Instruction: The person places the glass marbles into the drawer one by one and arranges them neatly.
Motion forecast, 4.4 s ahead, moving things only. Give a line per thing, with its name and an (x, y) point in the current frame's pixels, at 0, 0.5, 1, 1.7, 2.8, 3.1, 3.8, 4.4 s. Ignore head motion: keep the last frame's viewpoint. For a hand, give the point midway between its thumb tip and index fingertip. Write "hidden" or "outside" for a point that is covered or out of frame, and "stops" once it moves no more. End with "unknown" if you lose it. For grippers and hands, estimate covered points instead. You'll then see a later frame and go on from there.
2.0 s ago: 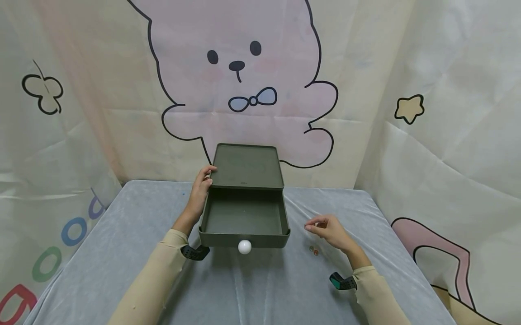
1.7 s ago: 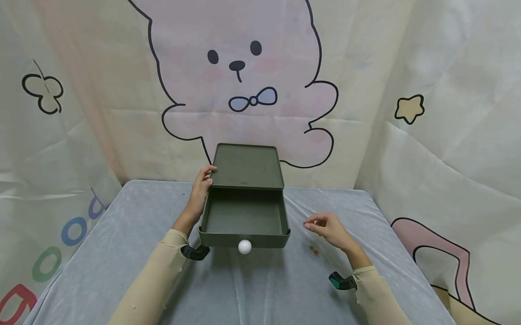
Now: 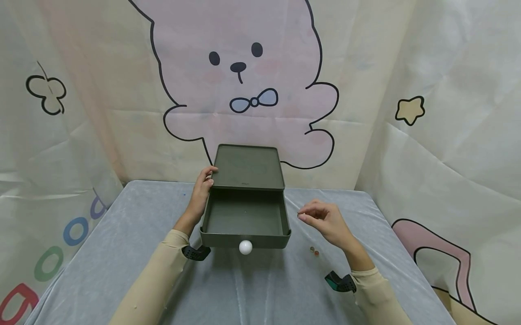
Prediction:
dark amber glass marble: (299, 215) (296, 213) (289, 215) (283, 217) (280, 232) stops
right hand: (304, 218) (301, 217) (294, 218) (288, 220) (287, 221) (288, 220) (296, 218) (304, 219)

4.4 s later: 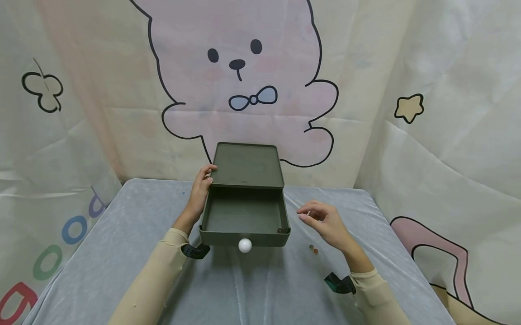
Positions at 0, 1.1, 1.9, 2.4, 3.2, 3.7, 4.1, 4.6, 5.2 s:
right hand: (303, 217) (310, 230) (314, 245) (315, 248) (314, 249) (315, 248) (315, 247) (316, 246) (318, 240)

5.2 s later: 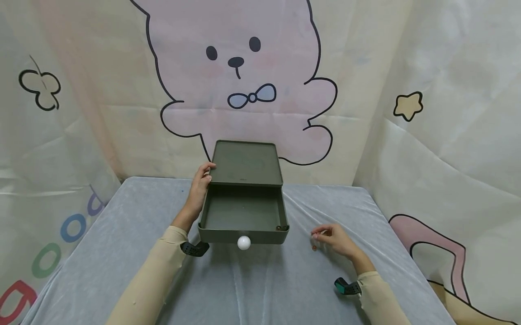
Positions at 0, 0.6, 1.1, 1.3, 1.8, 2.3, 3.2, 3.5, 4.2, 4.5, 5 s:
greenish glass marble: (313, 235) (311, 230) (310, 226) (309, 225) (307, 220) (304, 217) (299, 214) (295, 212) (284, 209) (281, 210) (278, 209)
right hand: (317, 237) (315, 233) (313, 230) (312, 228) (312, 224) (309, 221) (304, 217) (301, 215) (289, 213) (286, 213) (283, 212)

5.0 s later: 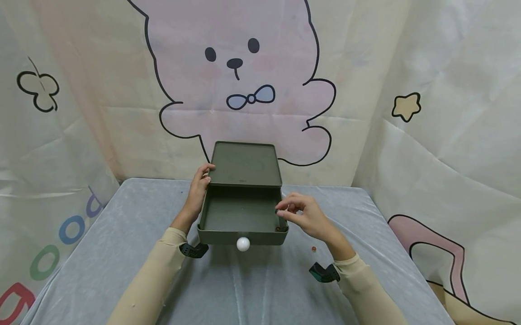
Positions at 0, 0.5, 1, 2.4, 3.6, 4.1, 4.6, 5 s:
greenish glass marble: (277, 210) (271, 229) (271, 229) hidden hidden hidden hidden hidden
right hand: (281, 214) (282, 213) (288, 212) (303, 221) (307, 232) (312, 238) (316, 247) (317, 249)

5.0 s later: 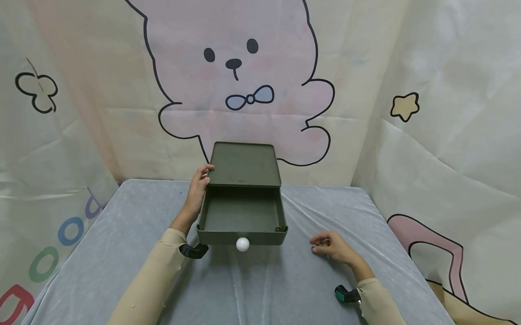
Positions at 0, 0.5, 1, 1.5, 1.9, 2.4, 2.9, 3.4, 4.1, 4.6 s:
red glass marble: (313, 248) (313, 248) (313, 248) (311, 242) (308, 239) (307, 234) (305, 230) (303, 228) (300, 221) (296, 216)
right hand: (316, 248) (317, 252) (317, 250) (315, 243) (313, 240) (311, 237) (310, 234) (308, 231) (304, 225) (301, 220)

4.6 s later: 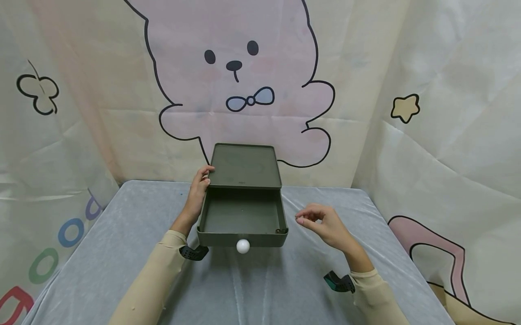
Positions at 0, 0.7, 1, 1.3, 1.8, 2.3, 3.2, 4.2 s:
red glass marble: (296, 218) (292, 213) (289, 211) (285, 209) (277, 208) (275, 206) (269, 231) (269, 231)
right hand: (301, 222) (296, 216) (294, 215) (290, 212) (282, 211) (279, 209) (281, 209) (280, 221)

